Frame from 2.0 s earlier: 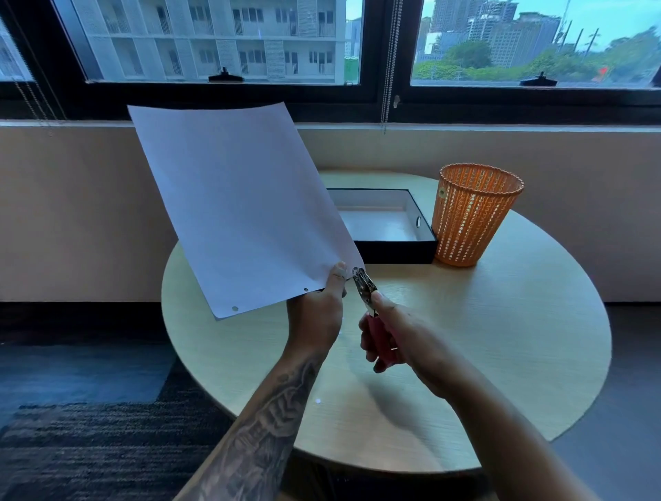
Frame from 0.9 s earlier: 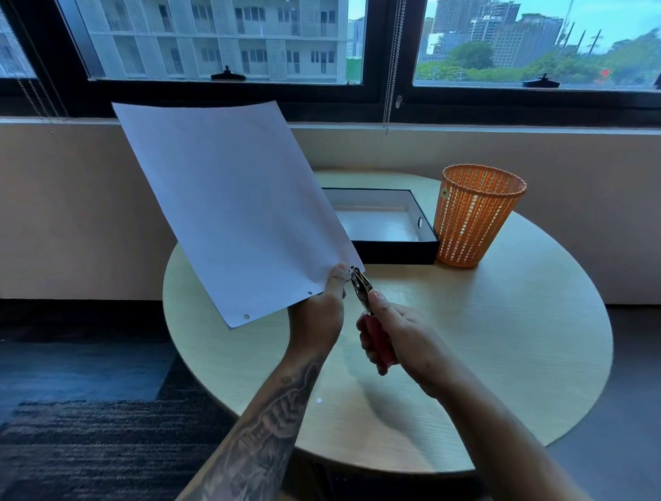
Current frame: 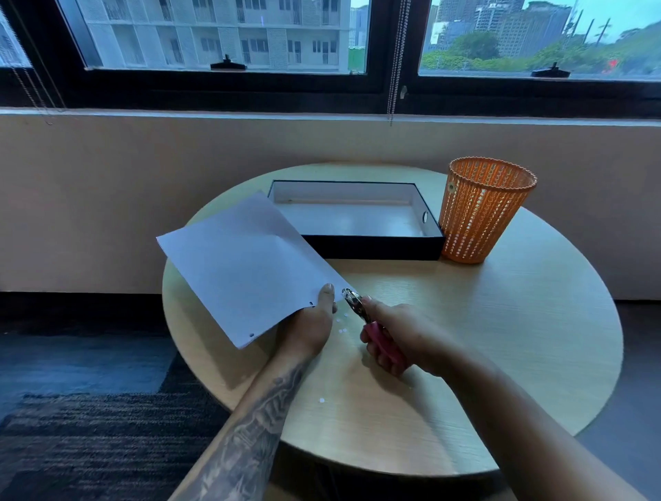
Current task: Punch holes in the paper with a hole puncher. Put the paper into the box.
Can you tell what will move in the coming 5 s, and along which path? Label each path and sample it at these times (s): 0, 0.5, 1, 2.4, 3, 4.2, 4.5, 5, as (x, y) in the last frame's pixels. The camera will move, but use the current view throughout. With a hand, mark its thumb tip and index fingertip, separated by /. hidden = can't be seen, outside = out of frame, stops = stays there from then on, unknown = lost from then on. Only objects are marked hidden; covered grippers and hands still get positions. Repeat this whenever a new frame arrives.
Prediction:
white paper sheets: (251, 264) (257, 253) (260, 255) (365, 219) (356, 179) (341, 146) (353, 162) (348, 218)
pink-handled hole puncher: (374, 330) (372, 333) (380, 335) (435, 331) stops
left hand: (328, 282)/(337, 313) (330, 283)/(334, 297) (332, 285)/(337, 312) (296, 217)/(321, 216) (298, 189)/(305, 185) (298, 174)/(299, 168) (276, 165)/(269, 138) (300, 217)/(297, 220)
right hand: (360, 296)/(363, 340) (356, 301)/(364, 342) (365, 305)/(371, 345) (418, 229)/(409, 216) (401, 217)/(397, 200) (389, 211)/(389, 202) (410, 194)/(404, 186) (407, 217)/(403, 208)

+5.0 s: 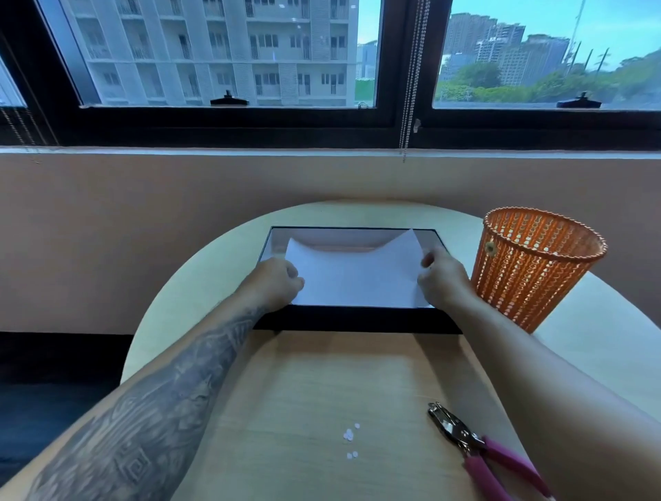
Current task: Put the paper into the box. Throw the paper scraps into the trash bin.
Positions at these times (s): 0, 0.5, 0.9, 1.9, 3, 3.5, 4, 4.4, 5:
small white paper scraps: (350, 440) (350, 440) (350, 440) (350, 440) (350, 440) (350, 440) (350, 440) (351, 453) (365, 453)
left hand: (300, 278)/(296, 281) (303, 279)/(290, 292) (316, 303)/(321, 298) (315, 382)/(325, 375) stops
right hand: (430, 276)/(424, 264) (412, 275)/(416, 279) (369, 359)/(358, 355) outside/(329, 433) (353, 441)/(339, 438) (364, 440)/(351, 441) (381, 439)/(363, 443) (354, 466)/(340, 460) (381, 443)/(364, 429)

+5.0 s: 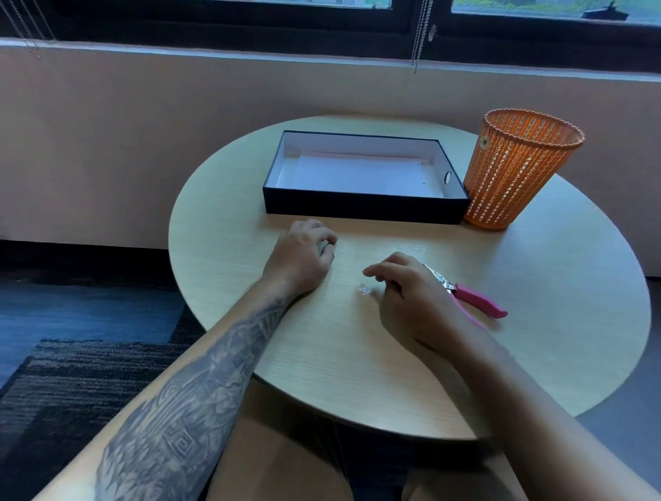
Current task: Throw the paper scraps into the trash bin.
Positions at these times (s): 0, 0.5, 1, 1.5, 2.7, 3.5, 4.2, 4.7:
left hand: (329, 244)/(335, 243) (329, 244)/(335, 242) (329, 245)/(335, 244) (349, 226)/(360, 220) (504, 145)/(516, 122) (504, 147)/(517, 120) (504, 149)/(517, 120) (480, 158)/(498, 122)
right hand: (379, 281)/(366, 275) (361, 288)/(353, 285) (364, 280)/(369, 286) (414, 226)/(421, 234) (541, 126)/(537, 126) (537, 135)/(537, 131) (541, 137)/(534, 133) (538, 122)/(534, 114)

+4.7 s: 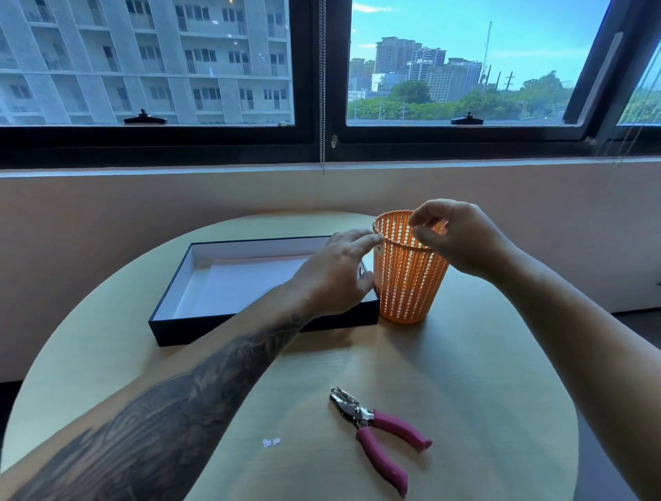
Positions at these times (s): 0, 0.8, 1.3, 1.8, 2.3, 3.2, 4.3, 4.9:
left hand: (371, 269)/(381, 233) (266, 384)/(274, 374) (264, 382)/(273, 370) (264, 382)/(272, 370) (264, 383)/(274, 373) (323, 311)/(334, 301) (387, 255)/(401, 236) (360, 282)/(369, 250)
right hand: (414, 231)/(409, 224) (262, 449)/(254, 449) (294, 436)/(279, 443) (268, 450)/(277, 446) (296, 440)/(284, 457) (385, 269)/(385, 280) (418, 237)/(418, 237) (403, 235)/(397, 227)

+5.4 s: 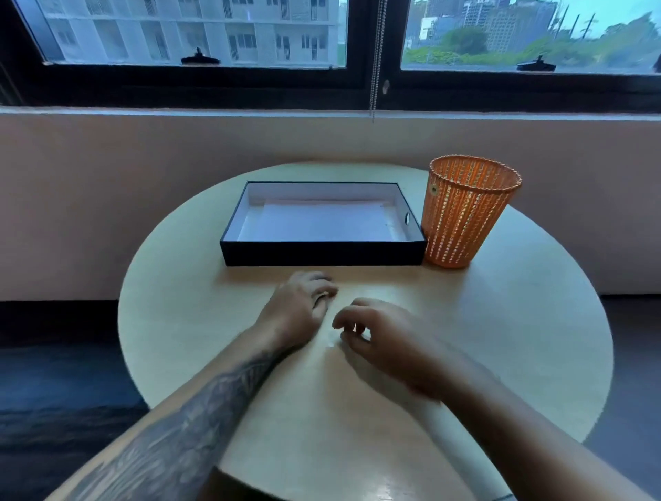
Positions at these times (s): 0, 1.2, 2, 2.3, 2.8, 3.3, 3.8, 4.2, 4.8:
left hand: (328, 296)/(337, 294) (325, 297)/(335, 294) (325, 298)/(334, 295) (325, 297)/(334, 293) (324, 297)/(335, 293) (324, 299)/(334, 295) (359, 246)/(372, 241) (446, 184)/(455, 172) (445, 192)/(455, 172)
right hand: (341, 332)/(334, 327) (337, 342)/(342, 352) (345, 325)/(354, 335) (335, 337)/(338, 344) (331, 338)/(336, 342) (338, 337)/(348, 344) (425, 214)/(426, 224) (480, 156)/(478, 162) (478, 177)/(478, 177)

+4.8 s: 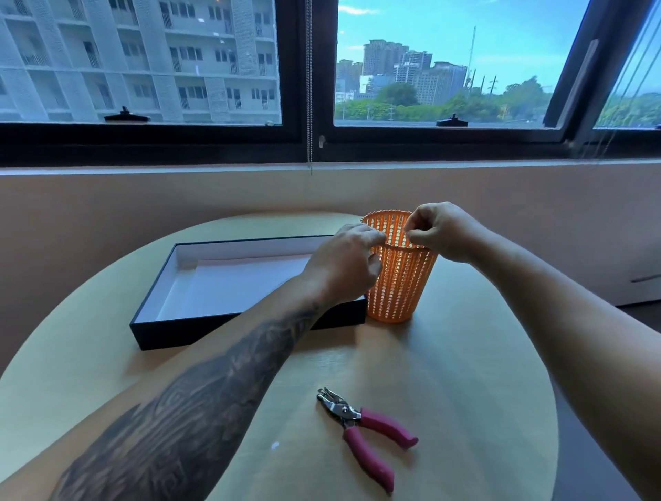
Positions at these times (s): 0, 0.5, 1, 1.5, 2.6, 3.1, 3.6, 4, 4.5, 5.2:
left hand: (376, 253)/(384, 231) (372, 272)/(382, 228) (363, 280)/(369, 236) (278, 375)/(287, 361) (274, 376)/(281, 362) (275, 376)/(282, 362) (286, 424)/(304, 420) (276, 409)/(301, 412) (294, 371)/(296, 362) (385, 220)/(387, 217)
right hand: (407, 234)/(406, 234) (405, 238)/(403, 232) (400, 227)/(394, 219) (289, 425)/(284, 418) (319, 417)/(294, 400) (310, 395)/(311, 389) (315, 393)/(315, 396) (323, 384)/(323, 387) (341, 372)/(339, 375) (401, 223)/(401, 220)

